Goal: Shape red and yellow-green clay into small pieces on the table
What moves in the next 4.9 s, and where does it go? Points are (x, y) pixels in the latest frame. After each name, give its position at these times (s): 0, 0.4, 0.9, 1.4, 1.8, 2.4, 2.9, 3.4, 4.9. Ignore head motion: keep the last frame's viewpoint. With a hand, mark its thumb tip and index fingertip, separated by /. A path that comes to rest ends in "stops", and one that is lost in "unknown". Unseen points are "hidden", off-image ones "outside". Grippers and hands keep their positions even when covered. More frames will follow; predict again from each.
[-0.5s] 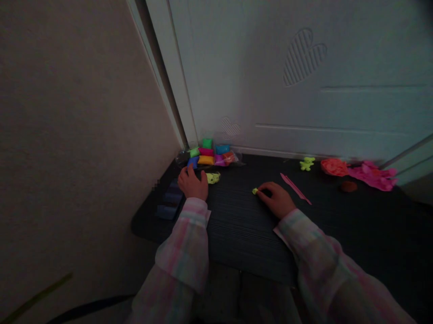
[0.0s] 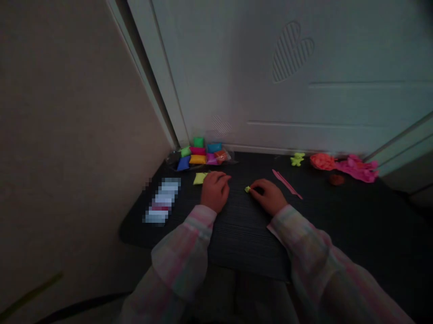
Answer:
left hand: (227, 183)/(231, 177) (244, 190)/(246, 188) (246, 190)/(248, 191) (247, 189)/(248, 189) (248, 190)/(248, 186) (247, 189)/(248, 188) (246, 190)/(248, 190) stops

